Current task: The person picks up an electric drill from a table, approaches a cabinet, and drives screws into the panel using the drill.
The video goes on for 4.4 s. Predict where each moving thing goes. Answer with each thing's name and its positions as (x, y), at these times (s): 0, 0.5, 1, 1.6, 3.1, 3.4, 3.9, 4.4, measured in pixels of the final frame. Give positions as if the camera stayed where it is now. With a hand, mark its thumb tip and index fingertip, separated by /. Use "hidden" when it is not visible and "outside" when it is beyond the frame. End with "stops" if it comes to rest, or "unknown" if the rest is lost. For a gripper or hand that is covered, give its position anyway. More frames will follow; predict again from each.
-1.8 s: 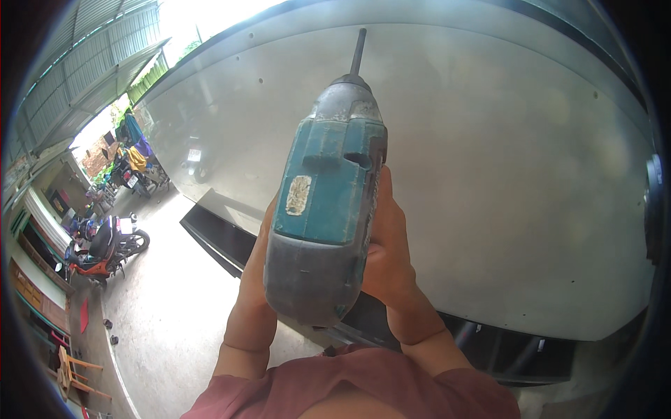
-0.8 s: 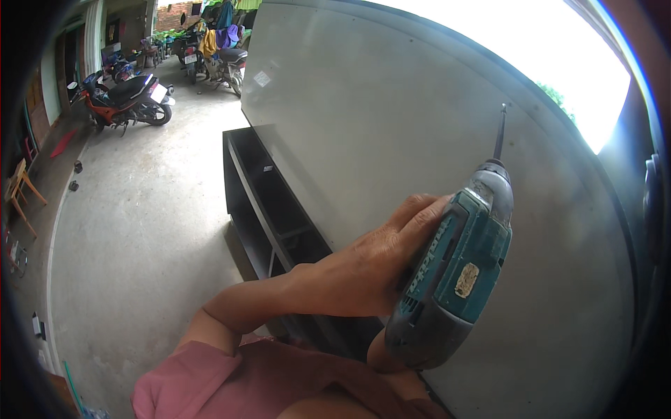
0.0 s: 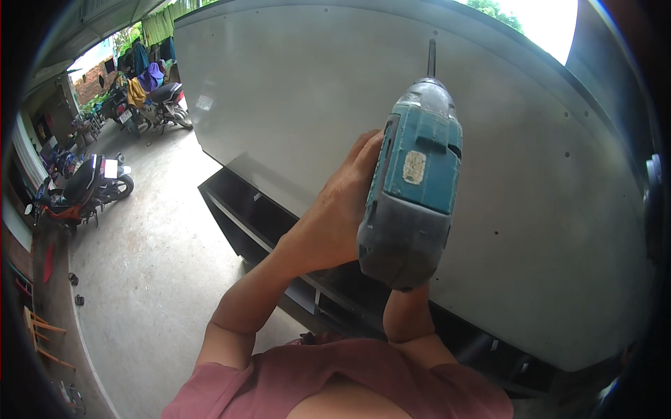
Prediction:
teal and black cordless drill: (414, 178) (418, 136) (408, 134) (416, 134) (288, 94) (284, 94) (285, 90) (286, 84)
left hand: (407, 228)/(401, 130) (415, 192)/(410, 102) (401, 192)/(402, 100) (410, 184)/(415, 100) (286, 130)/(279, 86) (288, 116)/(281, 73) (283, 120)/(279, 78) (286, 131)/(272, 68)
right hand: (367, 202)/(401, 149) (369, 161)/(412, 116) (367, 174)/(415, 125) (365, 164)/(412, 116) (269, 105)/(301, 75) (265, 106)/(299, 76) (266, 104)/(300, 73) (255, 103)/(293, 78)

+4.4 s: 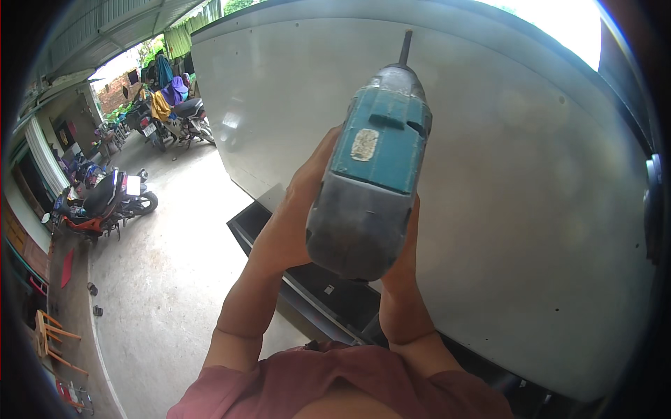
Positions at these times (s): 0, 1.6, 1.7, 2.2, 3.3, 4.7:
teal and black cordless drill: (373, 161) (251, 101) (249, 104) (263, 170) (231, 201) (233, 205)
left hand: (371, 235)/(350, 132) (267, 145)/(259, 106) (269, 147)/(261, 108) (267, 211)/(249, 157) (226, 225)/(232, 189) (221, 216)/(229, 185)
right hand: (329, 200)/(377, 145) (236, 131)/(263, 102) (234, 133)/(262, 105) (248, 192)/(266, 168) (218, 208)/(237, 192) (224, 211)/(244, 199)

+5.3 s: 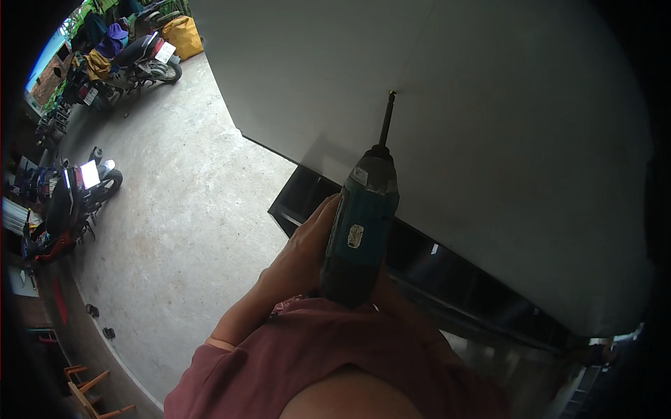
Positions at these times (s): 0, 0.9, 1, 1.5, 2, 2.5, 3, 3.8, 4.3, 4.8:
teal and black cordless drill: (361, 225) (325, 231) (322, 238) (321, 248) (319, 239) (318, 235) (316, 232) (345, 236) (353, 259) (349, 257)
left hand: (354, 257)/(347, 192) (361, 274)/(348, 224) (360, 277)/(347, 229) (346, 273)/(338, 257) (340, 257)/(338, 241) (336, 253)/(340, 241) (338, 250)/(336, 232) (348, 262)/(334, 228) (377, 280)/(367, 261) (370, 272)/(361, 255)
right hand: (352, 241)/(345, 201) (335, 258)/(350, 204) (333, 262)/(346, 209) (332, 269)/(343, 238) (331, 256)/(345, 231) (328, 254)/(346, 228) (327, 255)/(344, 226) (327, 265)/(341, 231) (359, 278)/(373, 251) (359, 275)/(372, 246)

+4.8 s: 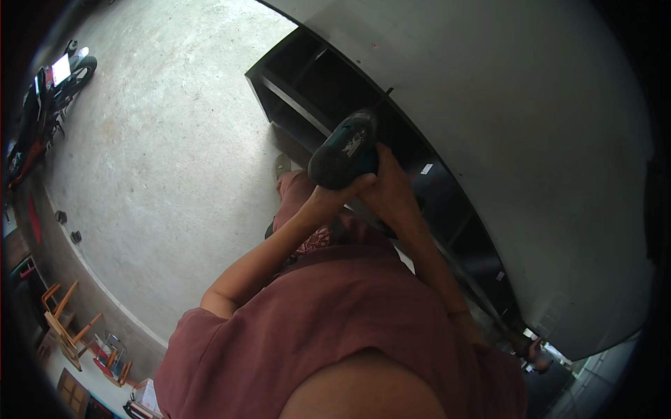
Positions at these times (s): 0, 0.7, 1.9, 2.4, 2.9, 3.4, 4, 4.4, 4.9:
teal and black cordless drill: (345, 150) (344, 149) (375, 144) (281, 90) (229, 46) (220, 42) (218, 42) (222, 42) (227, 41)
left hand: (372, 179)/(362, 151) (373, 178)/(363, 150) (391, 182)/(367, 134) (315, 126)/(298, 93) (245, 62)/(255, 55) (232, 57)/(243, 50) unknown
right hand: (353, 178)/(377, 143) (354, 176)/(377, 143) (351, 176)/(371, 141) (275, 123)/(302, 84) (223, 65)/(251, 43) (209, 65)/(240, 39) (211, 64)/(241, 39) (211, 64)/(246, 40) (213, 69)/(250, 43)

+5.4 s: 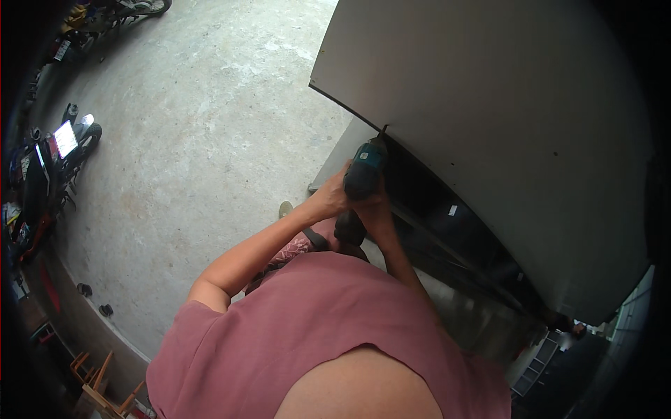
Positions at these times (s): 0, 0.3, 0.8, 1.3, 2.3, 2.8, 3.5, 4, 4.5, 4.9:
teal and black cordless drill: (365, 169) (373, 174) (355, 167) (306, 135) (285, 122) (283, 123) (284, 128) (276, 125) (249, 110) (264, 130)
left hand: (376, 202)/(366, 169) (377, 199)/(368, 168) (365, 197)/(351, 161) (318, 170)/(301, 118) (292, 157)/(285, 110) (288, 156)/(283, 114) (276, 147)/(282, 103) (272, 147)/(275, 106) (256, 132)/(270, 117) (275, 138)/(300, 143)
right hand: (348, 195)/(366, 167) (348, 198)/(358, 177) (332, 199)/(343, 171) (282, 161)/(302, 132) (257, 149)/(281, 117) (258, 145)/(280, 120) (252, 152)/(264, 138) (248, 152)/(271, 121) (245, 139)/(282, 113) (269, 159)/(300, 127)

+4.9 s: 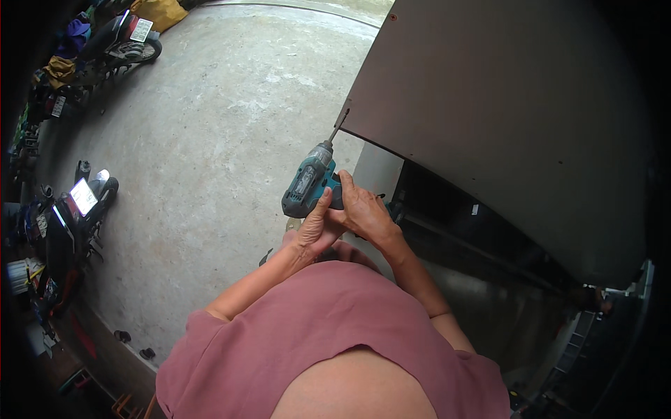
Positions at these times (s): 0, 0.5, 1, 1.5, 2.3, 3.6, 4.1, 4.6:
teal and black cordless drill: (311, 182) (323, 198) (326, 194) (326, 193) (323, 192) (323, 182) (325, 181) (328, 179)
left hand: (326, 191)/(344, 187) (345, 201)/(355, 193) (349, 195)/(357, 187) (349, 195)/(357, 188) (348, 196)/(352, 188) (347, 189)/(347, 180) stops
right hand: (323, 210)/(344, 174) (349, 217)/(350, 185) (354, 212)/(355, 180) (354, 213)/(355, 180) (347, 212)/(350, 178) (343, 204)/(348, 172) stops

